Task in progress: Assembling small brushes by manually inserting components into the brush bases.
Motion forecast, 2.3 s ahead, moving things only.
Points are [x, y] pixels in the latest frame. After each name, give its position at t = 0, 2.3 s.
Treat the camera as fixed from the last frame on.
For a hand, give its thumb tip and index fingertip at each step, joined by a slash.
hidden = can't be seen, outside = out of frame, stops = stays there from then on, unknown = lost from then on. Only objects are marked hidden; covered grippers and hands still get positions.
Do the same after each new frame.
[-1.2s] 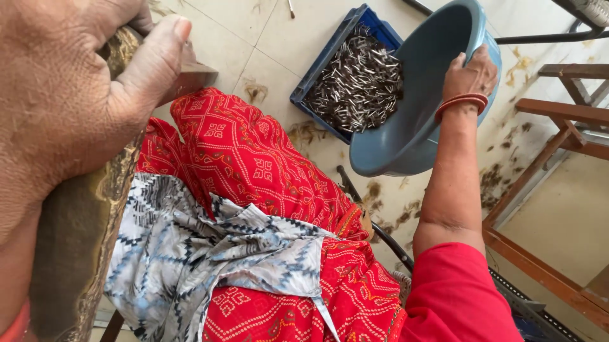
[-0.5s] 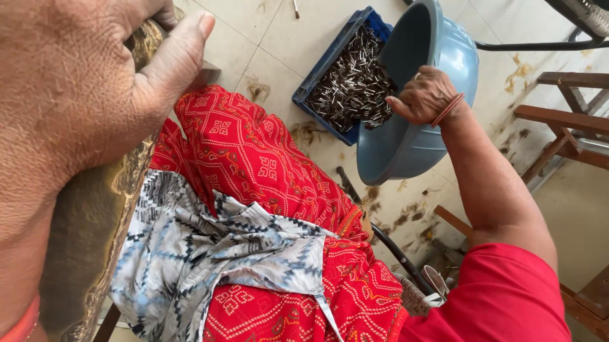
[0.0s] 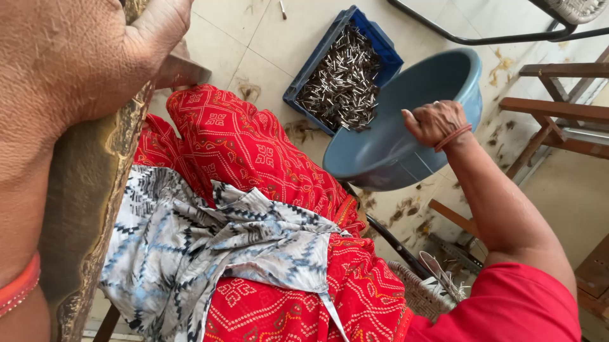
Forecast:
round blue plastic basin: [404, 122] [447, 84]
right hand: [405, 110]/[422, 126] [319, 133]/[323, 124]

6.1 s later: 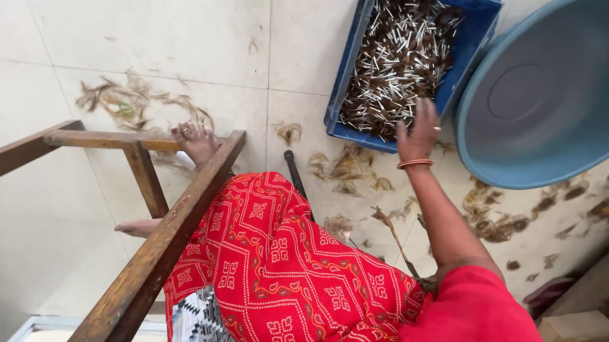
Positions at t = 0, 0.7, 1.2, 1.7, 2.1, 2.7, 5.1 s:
blue crate of brush tufts: [404, 66] [402, 61] [402, 107] [401, 103] [327, 297] [334, 310] [246, 255]
right hand: [400, 123]/[420, 99] [406, 105]/[415, 111] [414, 150]/[419, 150] [456, 162]/[461, 155] [435, 224]/[436, 218] [445, 281]/[421, 273] unknown

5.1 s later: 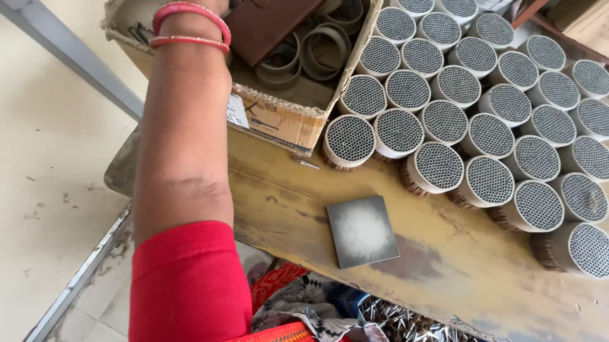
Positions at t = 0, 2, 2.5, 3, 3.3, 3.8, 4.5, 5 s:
cream plastic ring: hidden hidden hidden hidden [482, 217] [506, 307] [504, 271] [504, 271]
cream plastic ring: hidden hidden hidden hidden [493, 264] [429, 258] [427, 240] [422, 225]

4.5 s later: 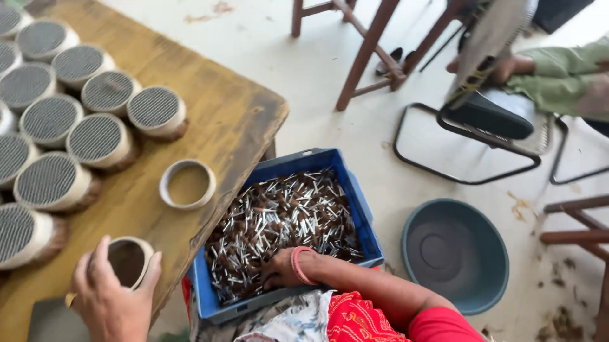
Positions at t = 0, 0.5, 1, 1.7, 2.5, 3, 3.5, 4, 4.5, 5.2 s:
cream plastic ring: [128, 263] [108, 269] hidden hidden hidden hidden hidden hidden hidden hidden
handful of brush tufts: hidden hidden hidden [275, 206] [278, 215] [293, 222] [275, 223] [276, 222] [278, 217] [278, 216]
left hand: [159, 260]/[107, 247] [143, 258]/[72, 229] [189, 266]/[184, 248] [287, 209]/[261, 191] [283, 238]/[266, 212] [289, 241]/[287, 214] [269, 204]/[276, 211] [289, 234]/[288, 222] [283, 232]/[281, 221] [279, 230]/[277, 222]
right hand: [269, 288]/[265, 286] [265, 294]/[259, 292] [288, 215]/[276, 200] [325, 186]/[312, 184] [325, 183]/[312, 182] [301, 199]/[307, 180] [278, 234]/[277, 223] [286, 218]/[284, 211] [288, 227]/[293, 191] [282, 230]/[282, 198]

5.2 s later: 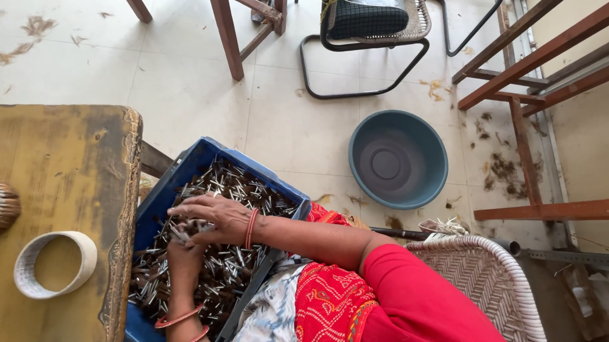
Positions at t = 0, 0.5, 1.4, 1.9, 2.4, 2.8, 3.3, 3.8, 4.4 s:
handful of brush tufts: [190, 228] [192, 247] [189, 234] [192, 248] [191, 240] [190, 235] [194, 247] [193, 247] [201, 248]
left hand: [207, 235]/[203, 229] [176, 227]/[190, 219] [203, 236]/[195, 226] [167, 225]/[186, 215] [190, 227]/[193, 217] [208, 234]/[190, 217] [183, 227]/[193, 221] [197, 225]/[200, 222] [205, 224]/[207, 223]
right hand: [190, 244]/[171, 213] [193, 260]/[188, 248] [187, 243]/[169, 214] [190, 245]/[181, 239] [193, 238]/[179, 238] [187, 245]/[168, 221] [197, 244]/[193, 239] [388, 94]/[381, 87] [305, 156]/[303, 144]

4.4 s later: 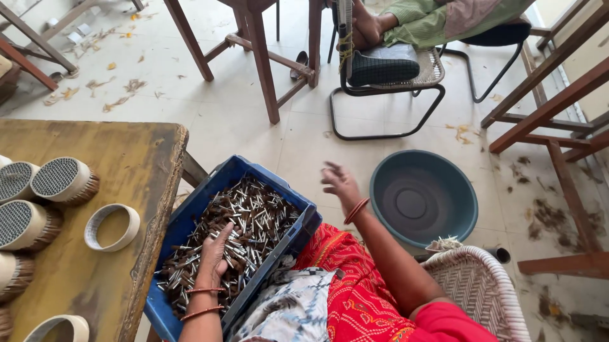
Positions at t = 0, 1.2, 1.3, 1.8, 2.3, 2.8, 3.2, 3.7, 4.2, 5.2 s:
handful of brush tufts: [225, 245] [220, 245] [220, 244] [219, 245] [212, 249] [211, 258] [212, 255] [220, 252] [216, 248] [228, 244]
left hand: [231, 224]/[233, 224] [233, 248]/[231, 241] [234, 247]/[233, 243] [231, 248]/[231, 244] [225, 251]/[225, 247] [225, 257]/[225, 251] [224, 254]/[224, 249] [232, 253]/[233, 249] [228, 249]/[229, 246] [241, 248]/[232, 236]
right hand: [326, 172]/[326, 163] [396, 98]/[402, 51] [442, 98]/[449, 81] [398, 196]/[396, 197] [372, 199]/[366, 188] [562, 100]/[522, 74] [524, 115]/[489, 113] [452, 145]/[435, 154] [418, 158]/[406, 167] [321, 202]/[303, 193]

